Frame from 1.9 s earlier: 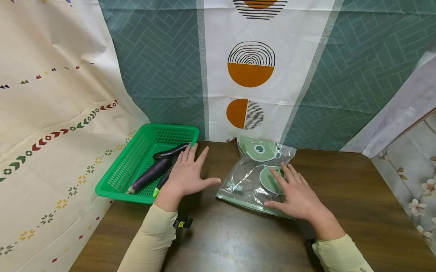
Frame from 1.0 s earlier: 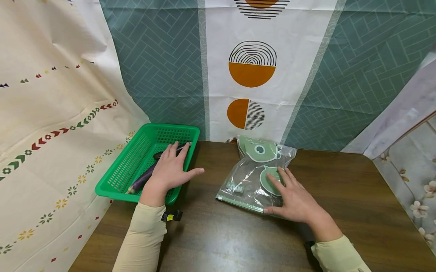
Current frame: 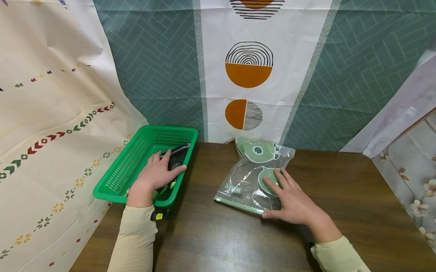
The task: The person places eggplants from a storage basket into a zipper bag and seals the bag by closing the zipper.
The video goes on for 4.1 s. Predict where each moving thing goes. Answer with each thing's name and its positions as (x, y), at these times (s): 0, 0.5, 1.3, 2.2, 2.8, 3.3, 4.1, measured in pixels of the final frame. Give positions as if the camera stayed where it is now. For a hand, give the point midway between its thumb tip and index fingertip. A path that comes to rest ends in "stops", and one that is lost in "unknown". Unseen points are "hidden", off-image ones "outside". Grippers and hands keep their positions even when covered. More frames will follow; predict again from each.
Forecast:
left hand: (175, 158) (174, 159) (166, 165) (169, 175) (169, 176) stops

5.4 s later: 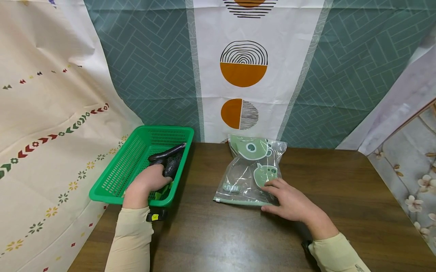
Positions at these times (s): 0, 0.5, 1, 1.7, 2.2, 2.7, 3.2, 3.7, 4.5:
dark eggplant with bright green stem: (168, 169) (168, 168) (170, 166) (171, 160) (173, 156) (173, 151) (174, 148) (182, 149) (193, 154)
left hand: (166, 177) (166, 176) (168, 172) (172, 162) (174, 158) (172, 152) (173, 150) (182, 150) (191, 159)

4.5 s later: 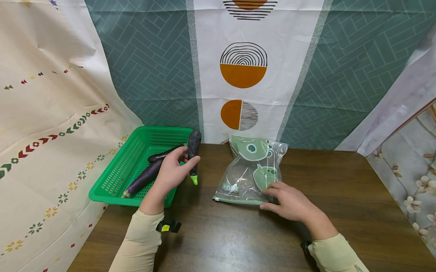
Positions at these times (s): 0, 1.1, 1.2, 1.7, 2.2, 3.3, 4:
dark eggplant with bright green stem: (193, 154) (201, 158) (201, 158) (202, 159) (203, 160) (206, 162) (219, 171)
left hand: (191, 160) (201, 159) (202, 159) (203, 160) (204, 161) (208, 163) (220, 173)
right hand: (260, 201) (260, 202) (260, 202) (262, 201) (264, 201) (267, 193) (268, 187)

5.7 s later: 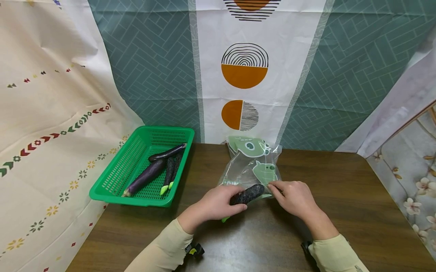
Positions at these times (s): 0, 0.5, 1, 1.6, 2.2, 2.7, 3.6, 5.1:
dark eggplant with bright green stem: (240, 200) (240, 203) (238, 206) (236, 203) (234, 201) (234, 198) (238, 197) (245, 189)
left hand: (245, 202) (246, 203) (242, 206) (237, 207) (235, 205) (236, 204) (236, 201) (240, 208)

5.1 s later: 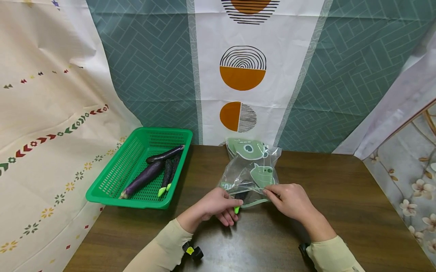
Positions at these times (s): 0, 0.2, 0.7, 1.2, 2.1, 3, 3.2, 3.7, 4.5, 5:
dark eggplant with bright green stem: (243, 190) (243, 190) (245, 186) (245, 184) (245, 181) stops
left hand: (238, 210) (238, 209) (240, 211) (241, 211) (241, 208) (243, 206) (244, 204) (237, 191) (199, 160) (176, 149)

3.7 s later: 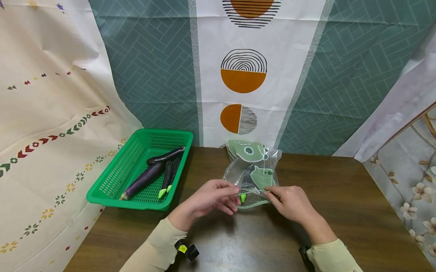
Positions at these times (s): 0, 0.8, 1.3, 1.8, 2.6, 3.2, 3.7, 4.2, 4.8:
long purple eggplant with pale stem: (144, 180) (144, 180) (144, 180) (144, 180) (144, 180) (144, 180) (144, 180) (157, 177) (153, 177)
left hand: (238, 193) (200, 161) (177, 150) (160, 147) (152, 155) (151, 166) (150, 169) (150, 178) (144, 182)

